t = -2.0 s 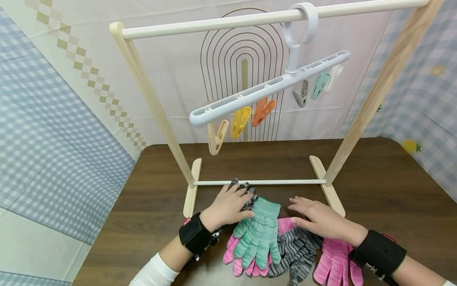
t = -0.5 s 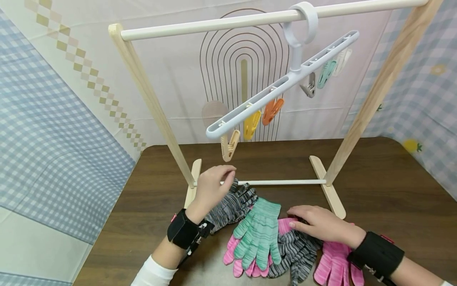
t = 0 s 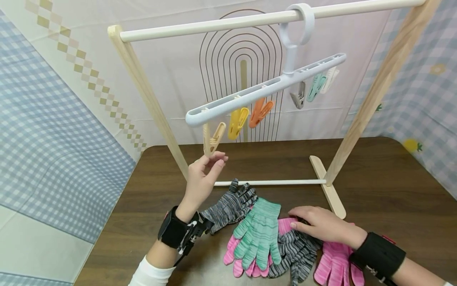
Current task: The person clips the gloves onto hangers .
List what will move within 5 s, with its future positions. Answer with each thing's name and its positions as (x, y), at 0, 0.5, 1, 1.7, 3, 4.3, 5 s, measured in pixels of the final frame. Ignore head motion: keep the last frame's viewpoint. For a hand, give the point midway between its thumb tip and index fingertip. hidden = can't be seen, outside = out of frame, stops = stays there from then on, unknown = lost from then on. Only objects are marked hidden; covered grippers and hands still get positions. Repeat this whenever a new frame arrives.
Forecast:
left hand: (226, 158) (227, 150) (226, 149) (232, 147) (242, 141) (236, 137) (235, 136)

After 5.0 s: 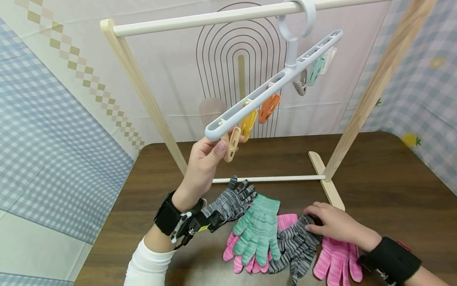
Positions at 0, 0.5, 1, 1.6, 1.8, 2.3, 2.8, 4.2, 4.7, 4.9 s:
gray and black knit glove: (296, 246) (296, 246) (296, 245) (298, 240) (300, 236) (302, 229) (305, 217) (286, 199) (277, 194) (273, 192)
right hand: (304, 221) (306, 224) (307, 223) (309, 210) (310, 206) (313, 204) (313, 193) (300, 183) (291, 178) (287, 176)

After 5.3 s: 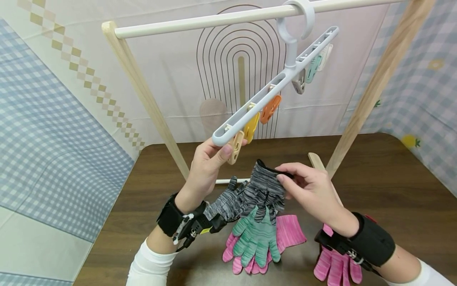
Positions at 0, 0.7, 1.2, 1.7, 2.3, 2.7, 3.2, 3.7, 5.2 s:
gray and black knit glove: (264, 191) (257, 194) (251, 195) (247, 197) (243, 196) (243, 192) (242, 191) (242, 187) (231, 172)
left hand: (236, 137) (243, 143) (248, 146) (250, 147) (250, 147) (250, 146) (249, 146) (246, 143) (217, 156)
right hand: (280, 175) (270, 178) (265, 178) (260, 177) (257, 174) (258, 170) (258, 172) (261, 174) (275, 187)

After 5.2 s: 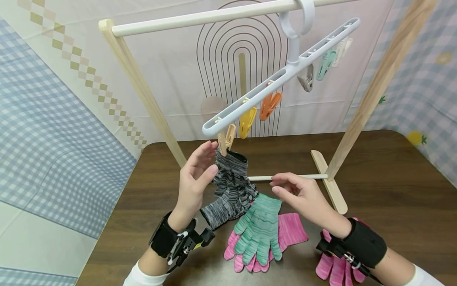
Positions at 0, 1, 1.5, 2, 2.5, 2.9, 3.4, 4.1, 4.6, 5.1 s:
gray and black knit glove: (231, 173) (231, 173) (231, 173) (231, 173) (231, 173) (231, 173) (214, 159) (209, 144) (208, 137) (208, 137)
left hand: (215, 155) (209, 158) (210, 162) (225, 171) (246, 177) (258, 179) (253, 165) (242, 141) (237, 128) (237, 116)
right hand: (275, 186) (284, 196) (283, 199) (283, 201) (284, 203) (283, 204) (283, 205) (283, 208) (283, 210) (284, 213)

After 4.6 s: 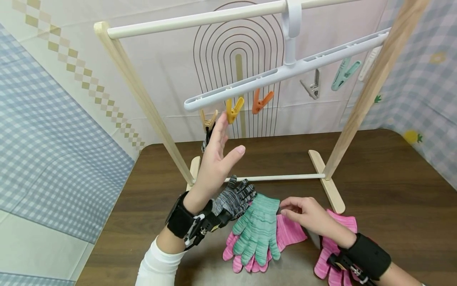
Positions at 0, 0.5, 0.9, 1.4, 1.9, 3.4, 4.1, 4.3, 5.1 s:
gray and black knit glove: (206, 141) (206, 141) (206, 141) (195, 141) (190, 142) (188, 145) (189, 147) stops
left hand: (235, 129) (234, 117) (235, 111) (238, 111) (236, 110) (236, 107) (237, 109) stops
right hand: (282, 210) (282, 213) (281, 214) (282, 214) (283, 214) (283, 216) (282, 210) (279, 206) (271, 205)

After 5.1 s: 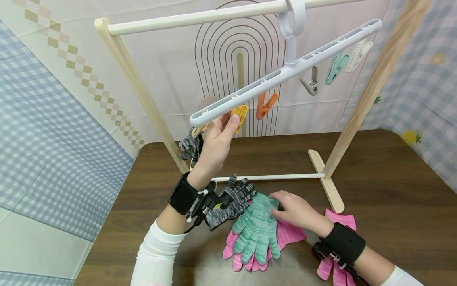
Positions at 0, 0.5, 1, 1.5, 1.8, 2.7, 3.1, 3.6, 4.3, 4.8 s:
right hand: (271, 204) (269, 210) (270, 211) (270, 207) (270, 205) (273, 206) (274, 205) (275, 206) (274, 201) (272, 194)

